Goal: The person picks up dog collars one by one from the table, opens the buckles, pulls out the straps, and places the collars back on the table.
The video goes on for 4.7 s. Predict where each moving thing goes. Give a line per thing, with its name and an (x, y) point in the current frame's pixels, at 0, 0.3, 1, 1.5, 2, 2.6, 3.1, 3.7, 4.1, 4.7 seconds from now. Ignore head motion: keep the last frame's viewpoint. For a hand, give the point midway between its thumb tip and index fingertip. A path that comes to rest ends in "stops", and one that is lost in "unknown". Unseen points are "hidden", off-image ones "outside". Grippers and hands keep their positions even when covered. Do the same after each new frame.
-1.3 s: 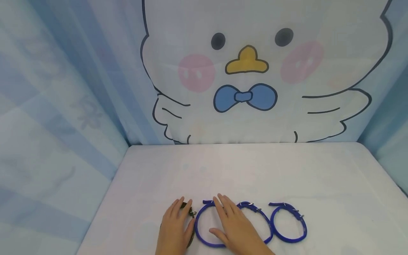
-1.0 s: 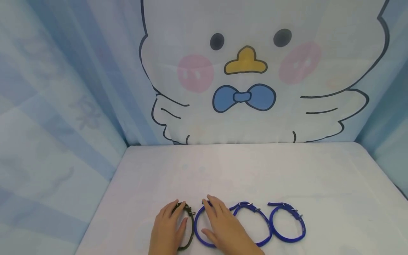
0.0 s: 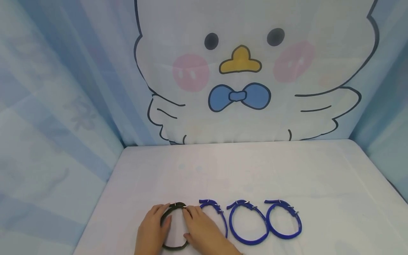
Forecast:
dark green dog collar: (175, 226) (175, 227) (173, 227) (175, 225) (185, 223) (199, 224) (210, 222) (221, 220) (227, 218) (230, 216)
left hand: (172, 209) (170, 212) (167, 212) (168, 209) (177, 205) (190, 206) (199, 207) (209, 205) (214, 202) (221, 197)
right hand: (185, 221) (186, 223) (185, 224) (187, 216) (196, 205) (207, 201) (217, 200) (227, 198) (233, 197) (236, 196)

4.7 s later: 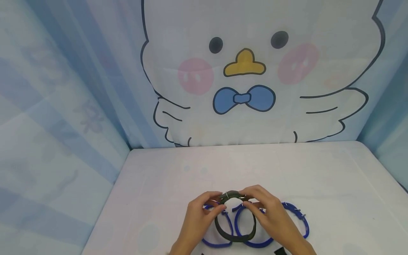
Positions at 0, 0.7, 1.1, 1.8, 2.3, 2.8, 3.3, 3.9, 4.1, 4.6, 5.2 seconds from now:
left hand: (226, 198) (229, 201) (230, 200) (233, 202) (231, 202) (232, 202) (233, 203) (234, 194) (236, 195) (237, 201) (235, 199)
right hand: (242, 198) (237, 195) (236, 198) (238, 196) (238, 193) (239, 190) (240, 188) (237, 191) stops

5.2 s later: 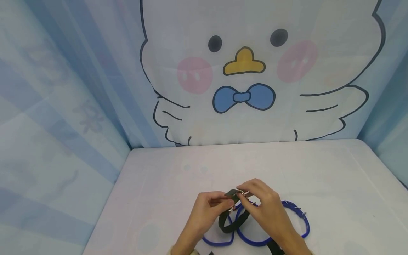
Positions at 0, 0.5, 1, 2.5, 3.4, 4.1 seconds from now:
left hand: (235, 198) (234, 196) (232, 196) (237, 200) (232, 199) (226, 194)

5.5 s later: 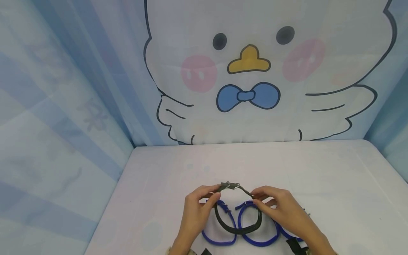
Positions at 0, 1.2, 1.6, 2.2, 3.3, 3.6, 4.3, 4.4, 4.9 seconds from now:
dark green dog collar: (238, 214) (239, 230) (242, 233) (242, 226) (240, 217) (239, 211) (237, 205) (237, 203) (234, 201)
left hand: (222, 188) (217, 184) (217, 182) (214, 178) (201, 179) (198, 178) (186, 176) (185, 175) (176, 173)
right hand: (251, 197) (264, 192) (249, 193) (228, 197) (228, 209) (234, 207) (244, 207) (247, 206) (260, 206)

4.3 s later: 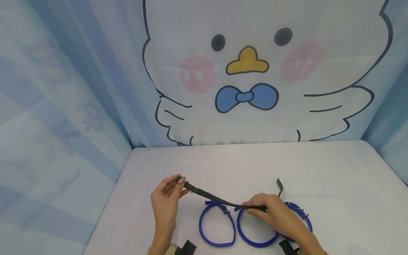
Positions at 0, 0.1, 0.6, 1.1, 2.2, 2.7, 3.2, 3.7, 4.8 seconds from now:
dark green dog collar: (236, 205) (236, 204) (233, 202) (232, 194) (232, 193) (234, 186) (236, 183) (235, 175) (230, 160)
left hand: (185, 177) (184, 177) (175, 174) (169, 174) (166, 175) (166, 175) (170, 174) (172, 167) (177, 153)
right hand: (243, 208) (246, 207) (259, 206) (274, 200) (287, 197) (296, 182) (296, 177) (295, 168) (282, 152)

